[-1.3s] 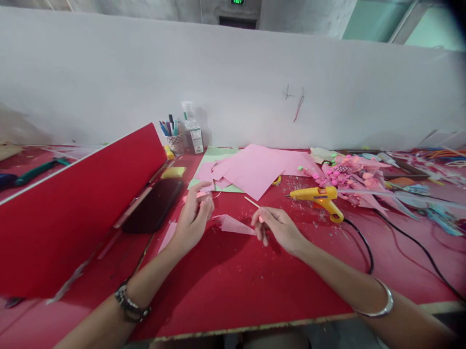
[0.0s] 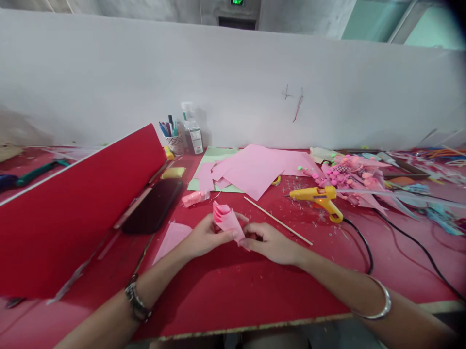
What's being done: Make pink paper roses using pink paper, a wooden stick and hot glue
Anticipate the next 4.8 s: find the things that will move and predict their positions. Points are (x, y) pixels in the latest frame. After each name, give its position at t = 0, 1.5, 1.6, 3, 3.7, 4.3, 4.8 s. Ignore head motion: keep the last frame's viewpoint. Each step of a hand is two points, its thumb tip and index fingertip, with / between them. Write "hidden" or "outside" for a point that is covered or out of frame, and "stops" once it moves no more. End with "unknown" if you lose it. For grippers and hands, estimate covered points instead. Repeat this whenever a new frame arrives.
pink rolled paper cone: (229, 222) (229, 221) (230, 221) (240, 231) (238, 224) stops
left hand: (241, 234)/(245, 224) (238, 235)/(227, 239) (238, 237)/(226, 240) (245, 251)/(226, 248) (242, 234)/(228, 240) (242, 236)/(230, 241) (243, 236)/(239, 236)
right hand: (240, 243)/(241, 247) (259, 208)/(253, 207) (262, 205)/(258, 213) (264, 204)/(257, 205) (261, 211)/(256, 203) (258, 217)/(253, 208) (259, 213)/(254, 206)

